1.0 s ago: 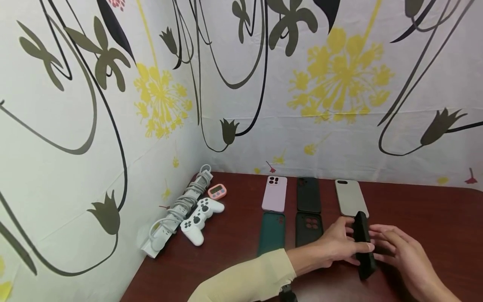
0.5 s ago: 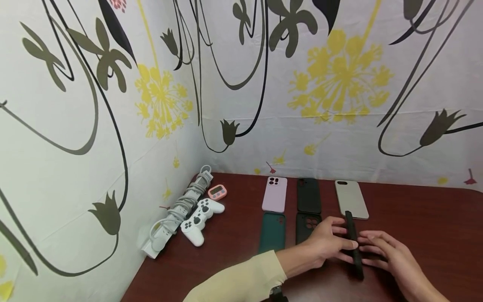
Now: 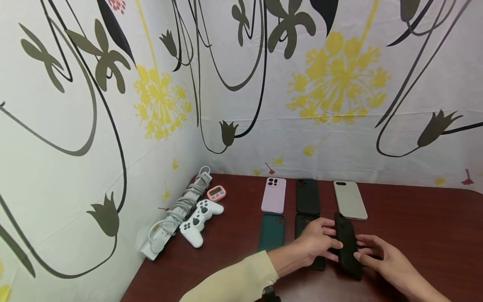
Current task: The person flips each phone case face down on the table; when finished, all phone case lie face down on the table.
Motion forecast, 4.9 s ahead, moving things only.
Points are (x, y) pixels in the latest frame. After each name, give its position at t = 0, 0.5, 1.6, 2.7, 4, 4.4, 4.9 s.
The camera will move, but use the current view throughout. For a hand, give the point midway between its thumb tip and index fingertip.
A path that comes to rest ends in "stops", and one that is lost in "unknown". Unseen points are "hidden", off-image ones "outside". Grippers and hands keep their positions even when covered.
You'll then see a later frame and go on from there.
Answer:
plain black phone case: (347, 246) (348, 242) (365, 244) stops
left hand: (346, 235) (340, 234) (355, 235) (355, 236) (310, 224) (303, 232) (305, 232)
right hand: (359, 241) (362, 236) (379, 239) (378, 239) (347, 230) (329, 240) (323, 235)

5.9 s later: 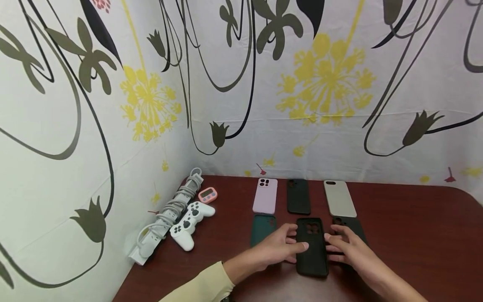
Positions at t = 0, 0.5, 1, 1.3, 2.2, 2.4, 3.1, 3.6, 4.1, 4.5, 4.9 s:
dark phone case with cartoon print: (312, 247) (311, 243) (304, 241) (303, 240) (292, 241) (292, 241) (300, 242) stops
left hand: (306, 235) (310, 234) (311, 235) (305, 232) (294, 232) (291, 233) (293, 237) (297, 233) stops
right hand: (333, 227) (336, 222) (324, 223) (318, 225) (307, 231) (306, 233) (314, 232) (316, 231) (314, 233) stops

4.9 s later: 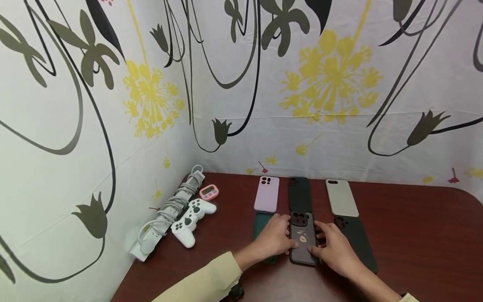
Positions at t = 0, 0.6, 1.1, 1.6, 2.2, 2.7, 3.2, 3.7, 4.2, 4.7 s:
left hand: (299, 230) (298, 227) (272, 211) (258, 223) (262, 226) (265, 221) (267, 218) (270, 217) (280, 220) (278, 217)
right hand: (316, 235) (315, 233) (301, 226) (277, 231) (276, 230) (275, 225) (277, 221) (281, 219) (288, 214) (288, 212)

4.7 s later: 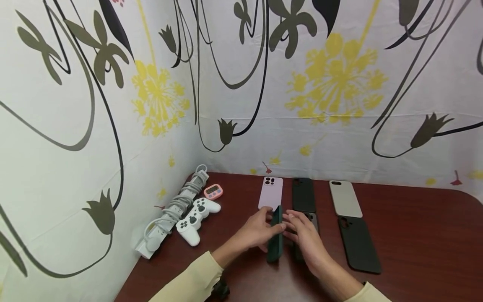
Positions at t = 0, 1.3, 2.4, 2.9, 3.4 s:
teal green phone case: (275, 234) (258, 231) (261, 234) (263, 235) hidden
left hand: (283, 217) (259, 214) (259, 220) (261, 222) unknown
right hand: (293, 211) (277, 221) (277, 226) (279, 227) unknown

